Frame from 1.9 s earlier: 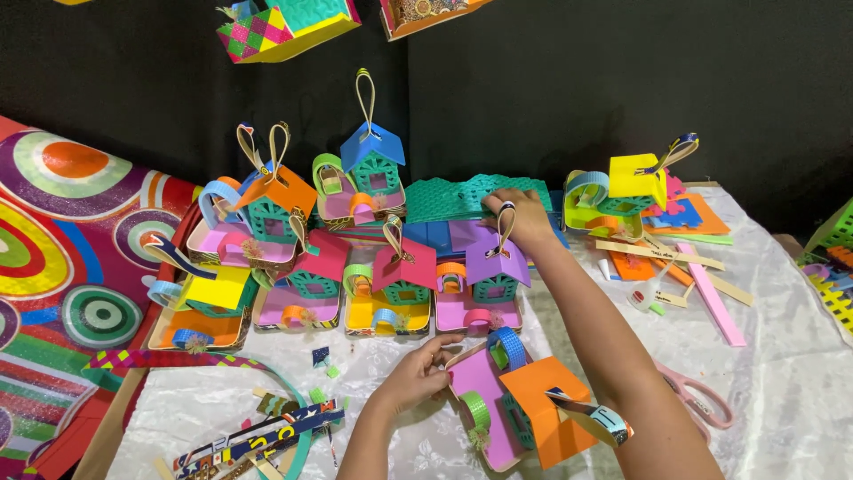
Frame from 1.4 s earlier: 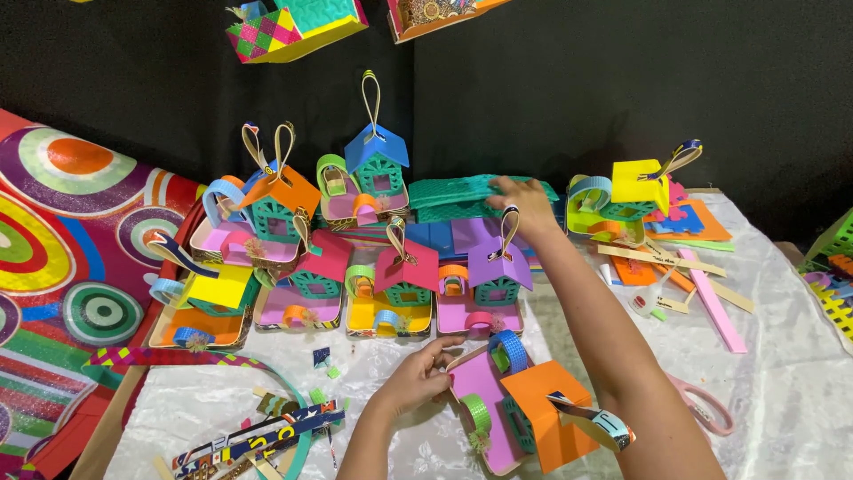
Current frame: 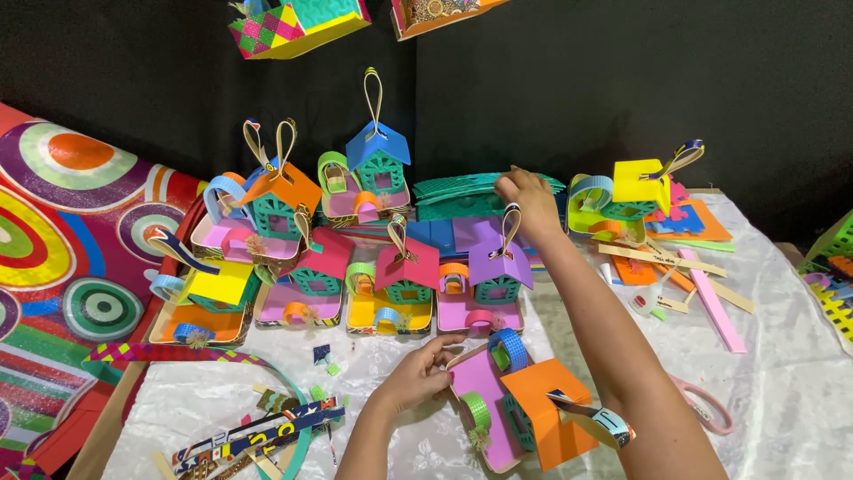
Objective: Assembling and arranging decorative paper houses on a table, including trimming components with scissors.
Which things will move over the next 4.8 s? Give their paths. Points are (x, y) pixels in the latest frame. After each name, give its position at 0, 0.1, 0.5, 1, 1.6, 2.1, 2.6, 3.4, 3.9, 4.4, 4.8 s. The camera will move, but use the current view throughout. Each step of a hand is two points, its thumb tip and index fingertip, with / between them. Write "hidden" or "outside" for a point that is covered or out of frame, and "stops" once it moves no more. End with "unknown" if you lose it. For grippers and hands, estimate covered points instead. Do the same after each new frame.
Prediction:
paper house with orange roof and pink base: (522, 403) (522, 404) (520, 402) (524, 401) (520, 416) stops
teal house wall cutout with heart: hidden (471, 188) (525, 142) (612, 135) (538, 331) stops
left hand: (449, 378)/(465, 341) (449, 378)/(465, 341) (448, 376)/(465, 341) (449, 376)/(465, 339) (451, 384)/(472, 367) stops
right hand: (498, 191)/(497, 193) (503, 194)/(501, 183) (544, 161)/(547, 155) (617, 162)/(617, 158) (550, 241)/(553, 242) (520, 208)/(520, 186) (522, 188)/(527, 181) (505, 215)/(498, 201) (505, 202)/(503, 196) (497, 203)/(501, 201) (508, 185)/(502, 180)

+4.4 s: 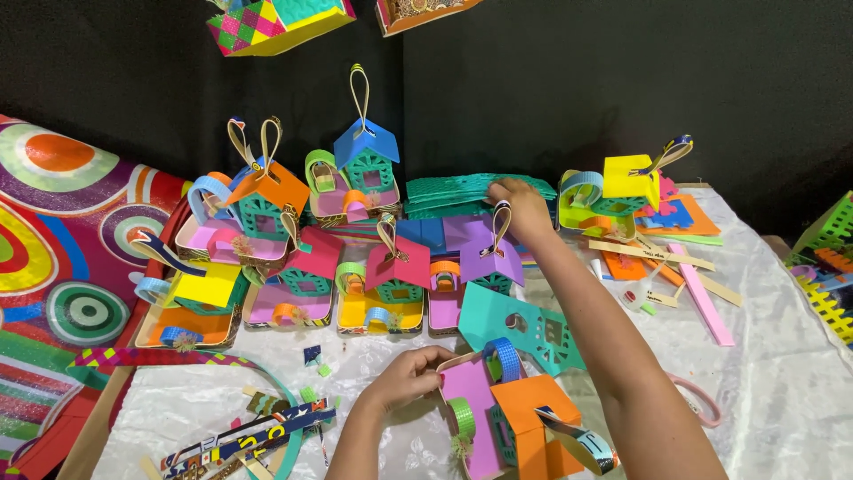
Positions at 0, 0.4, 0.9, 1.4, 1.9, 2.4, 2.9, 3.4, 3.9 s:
paper house with yellow roof and green base: (614, 197) (614, 197) (614, 197) (614, 197) (614, 197) (614, 197) (614, 197) (537, 172) (470, 180)
stack of teal paper cutouts: (471, 193) (460, 198) (465, 194) (469, 196) (471, 195) (469, 195) (510, 195) stops
right hand: (487, 200)/(491, 198) (497, 182)/(491, 177) (508, 191)/(498, 181) (487, 212)/(488, 201) (524, 186)/(535, 173) (520, 195)/(537, 179) (649, 149)/(646, 138) (559, 105)/(581, 70) (538, 150)/(553, 143)

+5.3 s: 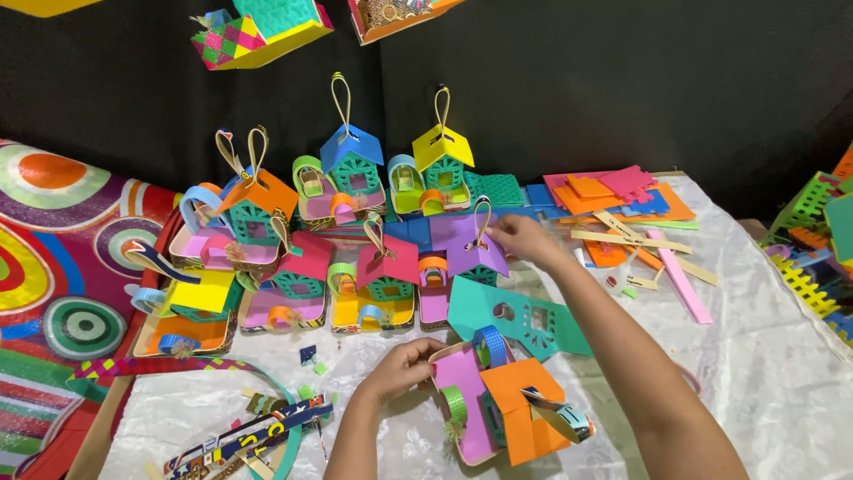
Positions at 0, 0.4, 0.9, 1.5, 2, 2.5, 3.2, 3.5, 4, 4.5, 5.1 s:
paper house with orange roof and pink base: (498, 400) (504, 403) (510, 438) (478, 294) (588, 187) (508, 165) (512, 165) (511, 166) (527, 158) (519, 154) (511, 164)
teal house wall cutout with heart: (518, 316) (518, 316) (525, 329) (568, 402) (564, 396) (552, 384) stops
left hand: (434, 369)/(451, 355) (438, 374)/(454, 359) (447, 383)/(468, 369) (419, 333)/(421, 300) (487, 378)/(488, 341) (494, 384)/(497, 355) stops
right hand: (485, 231)/(489, 236) (499, 237)/(508, 233) (526, 313)/(525, 305) (528, 382)/(536, 297) (604, 228)/(627, 215) (526, 186)/(538, 177) (534, 195)/(546, 190) (535, 197)/(542, 188) (541, 192)/(557, 192) (546, 188)/(555, 180) (541, 196)/(543, 190)

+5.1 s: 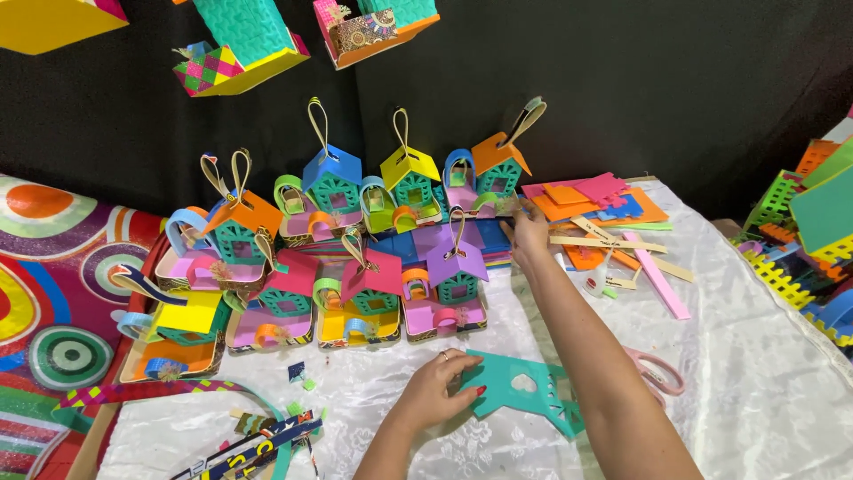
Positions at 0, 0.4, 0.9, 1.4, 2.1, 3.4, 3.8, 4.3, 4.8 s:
paper house with orange roof and pink base: (489, 176) (488, 175) (534, 176) (520, 235) (504, 252) (545, 250) (550, 247) (500, 295) (491, 313)
teal house wall cutout with heart: (534, 387) (534, 385) (546, 389) (564, 405) stops
left hand: (480, 389)/(482, 361) (481, 390)/(482, 360) (470, 369)/(473, 345) (479, 283)/(474, 262) (470, 266)/(468, 265) (562, 204)/(547, 151) (530, 203)/(553, 169) (503, 253)/(503, 227) (478, 285)/(482, 251)
right hand: (519, 206)/(521, 200) (514, 206)/(521, 199) (560, 224)/(570, 212) (555, 280)/(566, 265) (543, 291)/(550, 279) (572, 281)/(581, 271) (575, 285)/(583, 272) (551, 301)/(550, 289) (542, 315)/(535, 300)

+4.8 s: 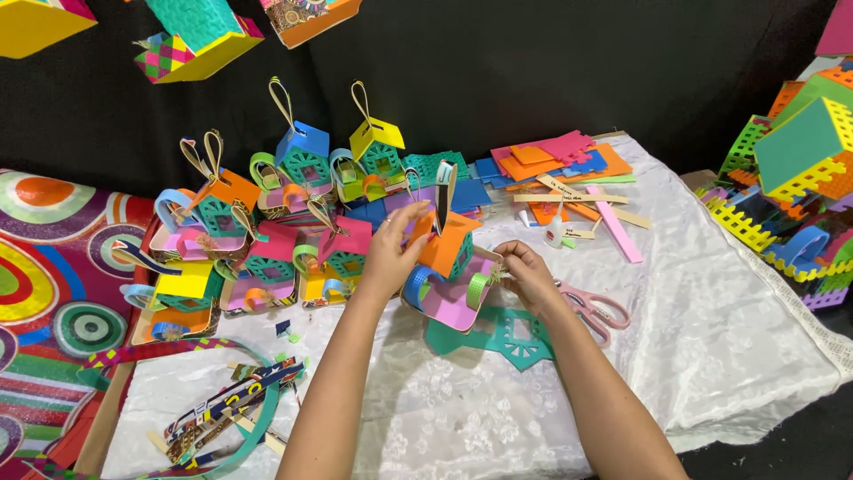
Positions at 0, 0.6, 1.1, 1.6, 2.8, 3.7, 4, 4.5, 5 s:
paper house with orange roof and pink base: (448, 263) (445, 287) (446, 292) (454, 279) (460, 265) (452, 233) (460, 191) (464, 136) (450, 123)
left hand: (429, 236)/(428, 204) (419, 258)/(420, 247) (421, 272)/(412, 262) (388, 261)/(375, 228) (414, 290)/(403, 258) (411, 273)/(394, 254) (424, 242)/(400, 226) (452, 309)/(453, 294) (448, 313)/(432, 285)
right hand: (500, 263)/(494, 251) (499, 274)/(488, 265) (498, 278)/(490, 270) (510, 268)/(500, 255) (490, 232)/(493, 244) (529, 202)/(525, 195) (494, 208)/(501, 199) (505, 146)/(498, 141) (488, 127)/(486, 127)

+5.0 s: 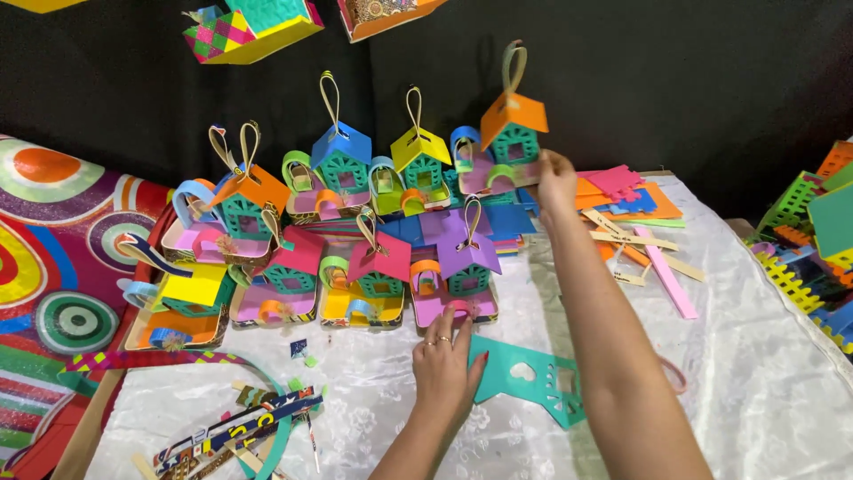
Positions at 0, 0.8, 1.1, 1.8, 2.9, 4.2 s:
paper house with orange roof and pink base: (504, 144) (488, 161) stops
teal house wall cutout with heart: (532, 376) (530, 374) (531, 375) (534, 382) (504, 312) (496, 324)
left hand: (484, 352)/(469, 318) (487, 354)/(470, 320) (488, 353)/(471, 318) (484, 360)/(466, 320) (471, 342)/(467, 319) (463, 354)/(459, 341)
right hand: (544, 153)/(539, 152) (519, 186)/(518, 174) (536, 190)/(537, 178) (516, 345)/(519, 323) (525, 327)/(525, 316) (516, 348)/(517, 337)

